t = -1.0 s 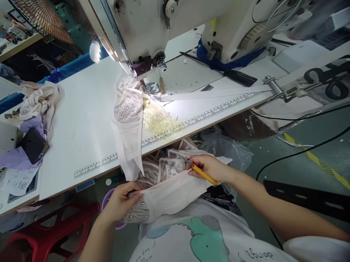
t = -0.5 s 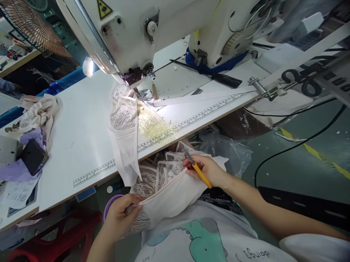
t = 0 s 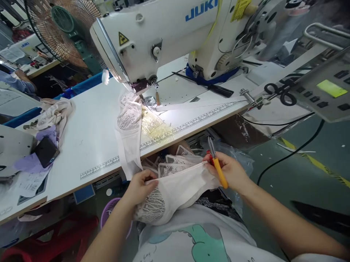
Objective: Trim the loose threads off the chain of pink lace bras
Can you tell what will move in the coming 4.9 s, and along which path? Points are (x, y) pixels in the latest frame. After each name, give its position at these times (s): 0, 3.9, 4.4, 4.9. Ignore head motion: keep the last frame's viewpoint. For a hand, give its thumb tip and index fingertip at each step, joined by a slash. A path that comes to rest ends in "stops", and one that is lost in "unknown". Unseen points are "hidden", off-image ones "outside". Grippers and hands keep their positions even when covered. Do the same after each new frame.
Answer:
scissors with orange and red handles: (216, 163) (130, 201) (138, 205) (148, 209)
pink lace bra: (130, 125) (121, 193) (123, 196) (127, 198)
pink lace bra: hidden (121, 115) (92, 133) (132, 128)
left hand: (156, 180)/(155, 182) (85, 182)/(97, 172) (97, 159)/(100, 151) unknown
right hand: (204, 164)/(205, 163) (132, 220)/(128, 217) unknown

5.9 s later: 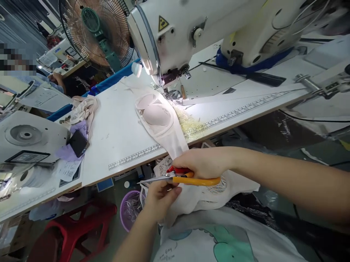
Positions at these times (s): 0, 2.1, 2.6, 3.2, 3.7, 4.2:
scissors with orange and red handles: (180, 178) (213, 192) (211, 195) (208, 198) (217, 191) (240, 174)
pink lace bra: (189, 198) (186, 202) (202, 201) (193, 211) (187, 203) (212, 203)
left hand: (181, 188)/(181, 186) (183, 190)/(185, 199) (177, 199)/(181, 198) (193, 197)/(193, 199) (158, 195)/(170, 188) (201, 188)/(195, 161)
right hand: (188, 180)/(190, 174) (200, 204)/(216, 195) unknown

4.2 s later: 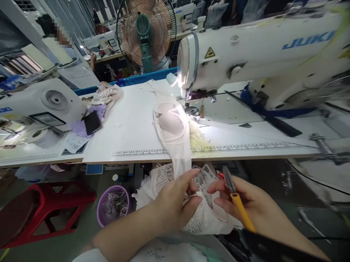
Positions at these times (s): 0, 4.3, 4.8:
scissors with orange and red handles: (236, 199) (188, 173) (157, 201)
pink lace bra: (172, 127) (149, 186) (142, 191)
right hand: (213, 197)/(214, 194) (172, 175)/(178, 176) (164, 214)/(165, 214)

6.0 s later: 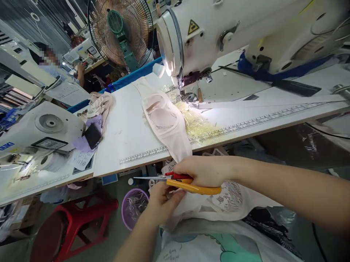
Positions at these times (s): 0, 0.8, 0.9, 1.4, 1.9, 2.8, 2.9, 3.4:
scissors with orange and red handles: (178, 181) (177, 172) (177, 172) (210, 174) (206, 195) (251, 190) (243, 193) (219, 201)
pink lace bra: (200, 202) (205, 197) (205, 197) (186, 197) (180, 200) (220, 202) (222, 200) (210, 214)
left hand: (180, 192)/(183, 183) (186, 182)/(184, 181) (186, 182)/(184, 179) (175, 178)/(172, 181) (173, 180)/(171, 185) (201, 199)/(203, 191) (188, 194)/(191, 192) (211, 200)/(207, 201)
right hand: (186, 188)/(190, 182) (187, 178)/(190, 171) (188, 178)/(190, 171) (199, 190)/(208, 178) (204, 209)/(213, 204) (233, 190)/(257, 191) unknown

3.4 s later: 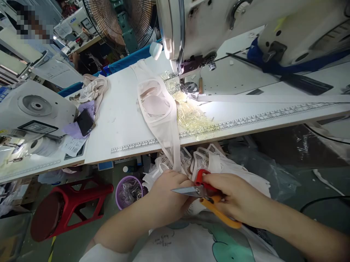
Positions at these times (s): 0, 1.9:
scissors with orange and red handles: (205, 195) (238, 186)
pink lace bra: (194, 206) (206, 197)
left hand: (196, 193)/(193, 193) (203, 172)/(199, 179)
right hand: (218, 198)/(222, 196) (242, 208)/(242, 196)

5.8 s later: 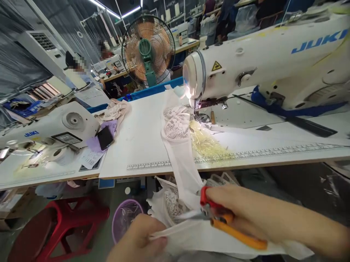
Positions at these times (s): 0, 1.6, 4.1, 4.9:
scissors with orange and red handles: (215, 216) (187, 182) (255, 201) (229, 227)
pink lace bra: (202, 237) (219, 214) (228, 220) (222, 239)
left hand: (165, 239)/(165, 239) (190, 193)/(188, 189) (200, 219)/(204, 224) (210, 224)/(211, 230)
right hand: (225, 215)/(219, 219) (195, 187)/(199, 181) (249, 216)/(259, 215) (217, 231)/(231, 229)

